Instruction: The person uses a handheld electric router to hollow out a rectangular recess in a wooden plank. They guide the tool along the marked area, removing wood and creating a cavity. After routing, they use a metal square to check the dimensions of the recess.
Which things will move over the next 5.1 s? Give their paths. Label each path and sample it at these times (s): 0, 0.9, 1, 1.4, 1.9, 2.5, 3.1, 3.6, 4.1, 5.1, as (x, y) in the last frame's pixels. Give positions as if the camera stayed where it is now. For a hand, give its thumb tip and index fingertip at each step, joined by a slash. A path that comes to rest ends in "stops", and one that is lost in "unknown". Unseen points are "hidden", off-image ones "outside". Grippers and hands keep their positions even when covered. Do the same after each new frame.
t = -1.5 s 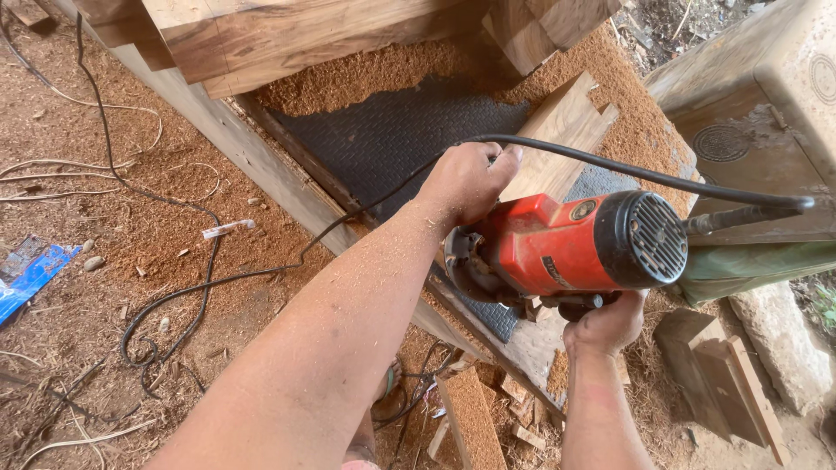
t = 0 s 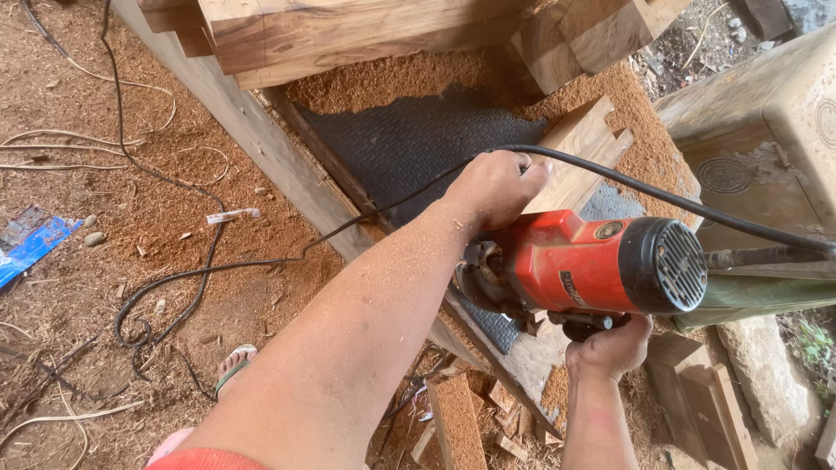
red and black electric router: (575, 266) (580, 270) (585, 264) (580, 269) (580, 274) (586, 272) (569, 277) (578, 277) (577, 283) (448, 289)
left hand: (548, 165)/(530, 180) (551, 165)/(538, 176) (554, 162)/(539, 170) (545, 168)/(531, 176) (542, 175)/(528, 187) (538, 183)/(525, 194) (527, 185)/(517, 194) (547, 172)/(540, 179) (546, 178)/(536, 184) (352, 204)/(373, 212)
right hand: (635, 299)/(630, 297) (637, 299)/(623, 292) (637, 297)/(625, 293) (634, 301)/(624, 292) (643, 294)/(628, 286) (642, 295)/(636, 281) (627, 304)/(617, 291) (629, 300)/(615, 289) (623, 314)/(614, 303) (481, 345)/(499, 330)

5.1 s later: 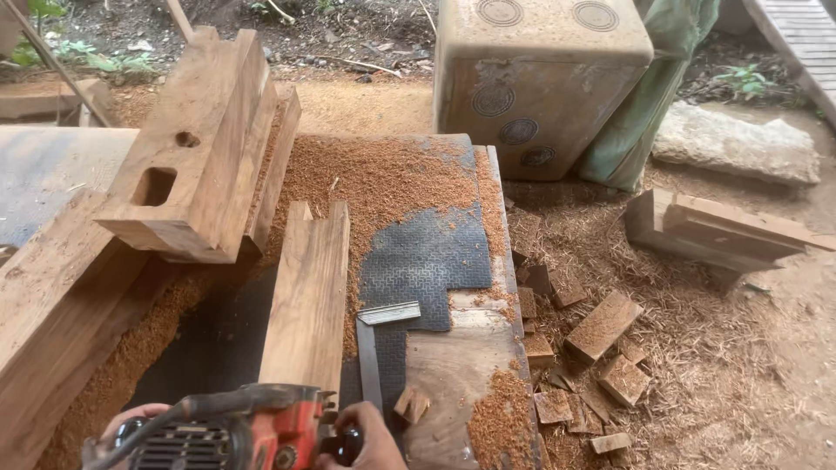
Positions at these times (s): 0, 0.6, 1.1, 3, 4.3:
red and black electric router: (248, 433) (508, 390) (492, 367) (482, 391) (482, 391)
metal try square: (370, 338) (370, 338) (370, 338) (348, 337) (224, 372)
left hand: (121, 421)/(170, 400) (429, 381)/(418, 367) (464, 379)/(449, 358) outside outside
right hand: (324, 453)/(341, 421) (527, 382)/(533, 367) unknown

